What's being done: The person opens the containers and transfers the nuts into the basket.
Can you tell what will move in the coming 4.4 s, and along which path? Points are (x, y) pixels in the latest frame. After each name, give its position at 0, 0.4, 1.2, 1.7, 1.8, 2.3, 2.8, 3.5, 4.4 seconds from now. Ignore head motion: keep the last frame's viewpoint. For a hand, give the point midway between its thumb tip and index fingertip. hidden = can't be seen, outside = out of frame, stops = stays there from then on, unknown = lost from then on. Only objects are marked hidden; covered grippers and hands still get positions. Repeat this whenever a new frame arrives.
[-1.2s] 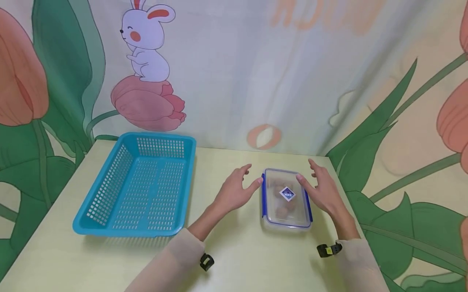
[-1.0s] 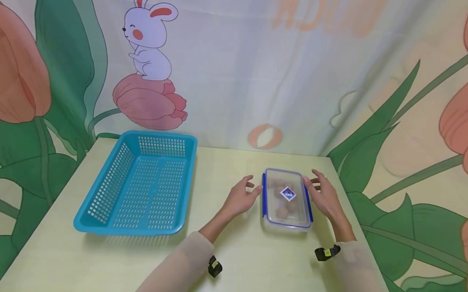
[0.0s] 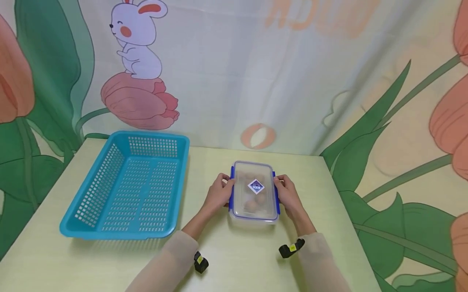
clear plastic container with blue latches: (254, 196) (242, 193) stops
clear lid with blue rim: (254, 190) (242, 187) (242, 187) (242, 187) (243, 187) (244, 187) (245, 187) (244, 187) (247, 177)
left hand: (233, 177) (222, 174) (222, 174) (222, 174) (223, 174) (221, 177) (222, 172) (226, 182) (228, 169)
right hand: (271, 176) (259, 172) (259, 175) (259, 174) (257, 174) (255, 177) (261, 174) (260, 184) (263, 176)

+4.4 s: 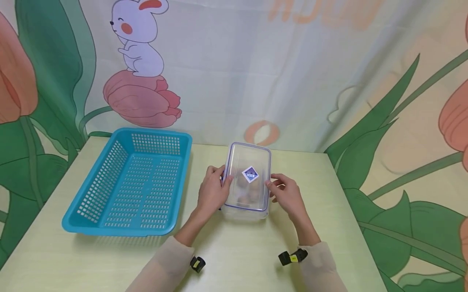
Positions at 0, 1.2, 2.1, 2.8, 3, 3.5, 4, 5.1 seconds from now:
clear lid with blue rim: (248, 177) (268, 155) (274, 171) (300, 185) (303, 188) (309, 194) (303, 198) (303, 199)
left hand: (229, 168) (238, 147) (250, 169) (276, 180) (279, 183) (285, 189) (280, 194) (283, 198)
right hand: (265, 176) (286, 157) (291, 165) (311, 181) (313, 184) (319, 190) (315, 192) (315, 195)

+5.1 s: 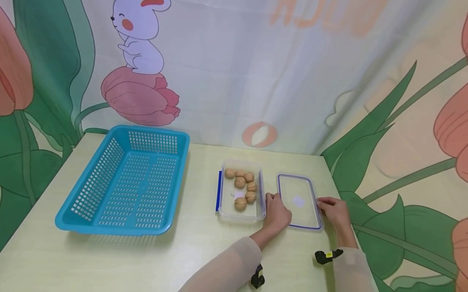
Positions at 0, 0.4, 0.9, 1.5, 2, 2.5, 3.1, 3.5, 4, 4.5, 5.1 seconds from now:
walnut: (240, 182) (240, 182) (240, 182) (240, 182) (240, 181) (242, 182) (242, 182) (243, 183) (244, 183) (247, 176) (229, 166)
left hand: (279, 200) (286, 199) (270, 192) (244, 173) (244, 175) (244, 176) (242, 176) (242, 177) (241, 178) (248, 173) (232, 165)
right hand: (311, 197) (312, 194) (297, 175) (262, 173) (258, 179) stops

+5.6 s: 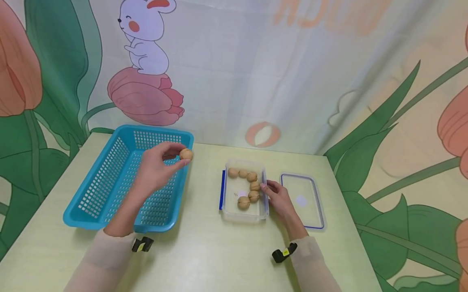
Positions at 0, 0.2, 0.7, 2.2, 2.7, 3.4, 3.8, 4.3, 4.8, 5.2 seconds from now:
walnut: (186, 155) (176, 158) (171, 166) (176, 176) (175, 173) (175, 168) stops
left hand: (191, 153) (181, 156) (176, 163) (180, 163) (202, 162) (244, 183) (250, 187) (249, 194) (248, 197) (247, 198)

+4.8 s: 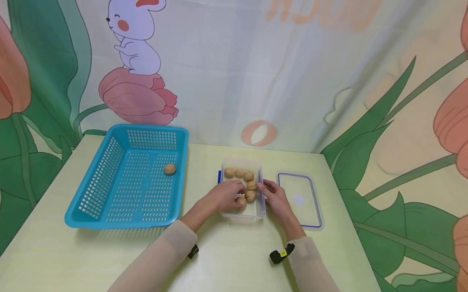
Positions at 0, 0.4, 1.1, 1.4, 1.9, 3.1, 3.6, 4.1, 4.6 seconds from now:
walnut: (241, 202) (241, 201) (241, 200) (242, 199) (244, 197) (211, 173) (179, 165) (168, 170) (168, 178)
left hand: (244, 196) (243, 197) (243, 196) (243, 195) (246, 194) (214, 172) (185, 164) (173, 168) (175, 173)

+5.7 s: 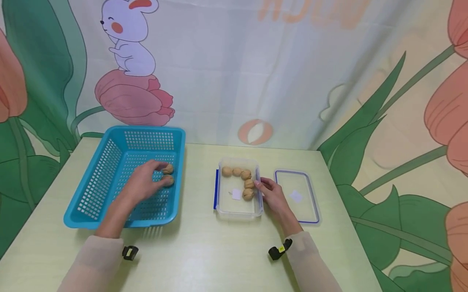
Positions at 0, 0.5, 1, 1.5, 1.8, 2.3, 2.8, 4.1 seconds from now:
walnut: (248, 194) (248, 194) (248, 194) (248, 194) (248, 194) (248, 193) (246, 194) (239, 187)
left hand: (175, 170) (209, 168) (241, 178) (249, 183) (250, 185) (251, 190) (247, 189) (241, 186)

